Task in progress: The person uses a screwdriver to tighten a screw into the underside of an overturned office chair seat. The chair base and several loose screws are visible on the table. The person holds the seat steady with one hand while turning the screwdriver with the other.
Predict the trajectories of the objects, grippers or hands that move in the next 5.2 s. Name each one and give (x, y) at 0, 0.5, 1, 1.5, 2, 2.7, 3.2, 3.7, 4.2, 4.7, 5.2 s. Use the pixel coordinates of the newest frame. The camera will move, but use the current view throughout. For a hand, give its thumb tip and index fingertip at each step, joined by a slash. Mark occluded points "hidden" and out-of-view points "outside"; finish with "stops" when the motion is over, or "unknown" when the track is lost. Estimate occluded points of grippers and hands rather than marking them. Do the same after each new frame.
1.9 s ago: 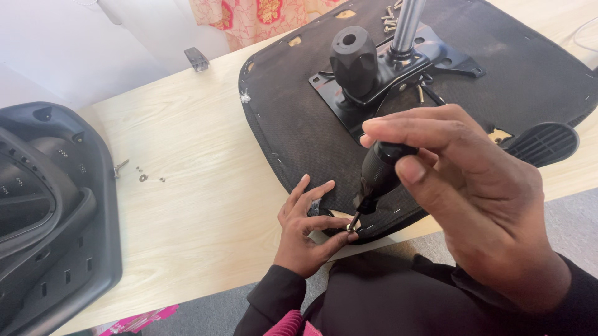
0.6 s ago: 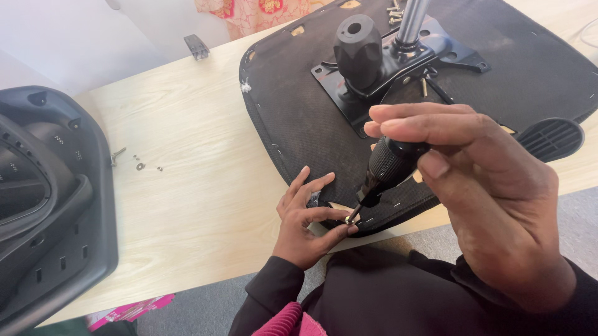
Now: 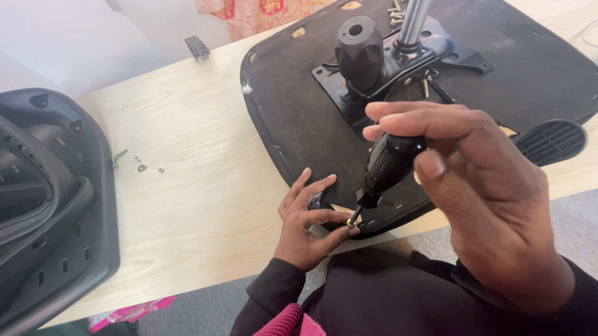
black-handled screwdriver: (385, 170) (384, 166) (386, 166) (388, 165) (392, 167) (387, 157) (387, 163) (403, 164) (399, 164) (404, 163) (397, 152)
right hand: (421, 165)/(398, 128) (408, 165)/(398, 128) (400, 172)/(400, 131) (399, 171)/(405, 129) (406, 174)/(410, 122) (423, 151)/(402, 108) (383, 180)/(399, 121) (435, 159)/(416, 122) (415, 167)/(412, 123) (412, 181)/(407, 129) (420, 159)/(399, 113)

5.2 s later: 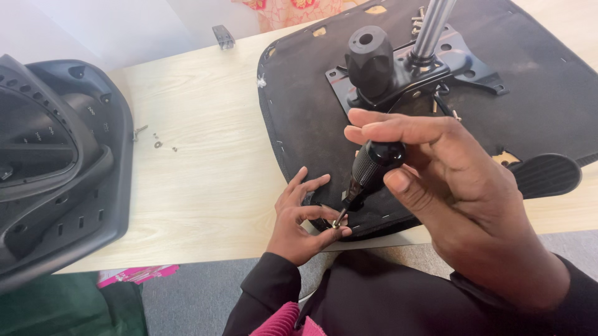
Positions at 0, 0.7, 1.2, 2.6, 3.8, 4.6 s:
right hand: (390, 180)/(375, 133) (382, 184)/(373, 134) (388, 168)/(380, 116) (379, 183)/(378, 138) (395, 165)/(379, 126) (382, 177)/(373, 130)

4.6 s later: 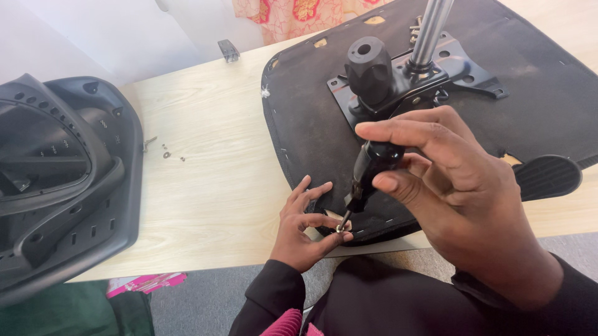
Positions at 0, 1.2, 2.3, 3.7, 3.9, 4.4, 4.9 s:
right hand: (380, 180)/(369, 135) (376, 183)/(375, 134) (389, 173)/(378, 131) (371, 187)/(378, 125) (372, 182)/(377, 129) (372, 187)/(375, 141) (374, 185)/(371, 137)

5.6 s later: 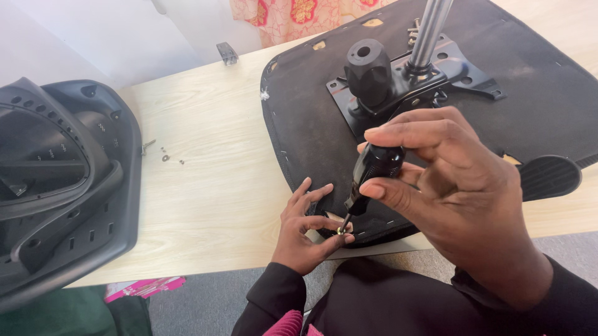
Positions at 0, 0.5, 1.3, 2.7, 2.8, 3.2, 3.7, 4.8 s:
right hand: (371, 184)/(377, 135) (374, 182)/(372, 137) (387, 177)/(380, 122) (372, 192)/(375, 133) (374, 189)/(371, 134) (374, 184)/(371, 130) (377, 184)/(380, 126) (393, 172)/(381, 132)

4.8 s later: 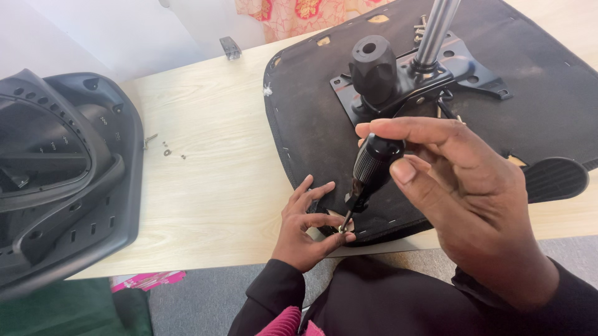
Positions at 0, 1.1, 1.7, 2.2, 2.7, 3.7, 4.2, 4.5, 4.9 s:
right hand: (398, 170)/(386, 130) (394, 169)/(394, 121) (394, 166)/(393, 112) (387, 170)/(390, 121) (389, 169)/(387, 124) (397, 163)/(390, 114) (402, 171)/(383, 128) (388, 180)/(384, 138) (404, 161)/(386, 130)

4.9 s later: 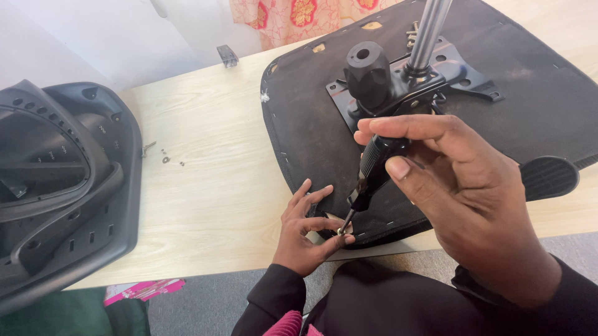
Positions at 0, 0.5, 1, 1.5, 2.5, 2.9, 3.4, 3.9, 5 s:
black-handled screwdriver: (375, 170) (377, 171) (380, 161) (379, 162) (388, 160) (382, 159) (379, 157) (383, 157) (393, 160)
right hand: (398, 160)/(379, 130) (382, 184)/(383, 136) (409, 153)/(390, 114) (400, 156)/(385, 120) (394, 159)/(398, 116) (387, 165)/(388, 111) (388, 166)/(393, 112) (406, 155)/(396, 115) (404, 156)/(411, 95)

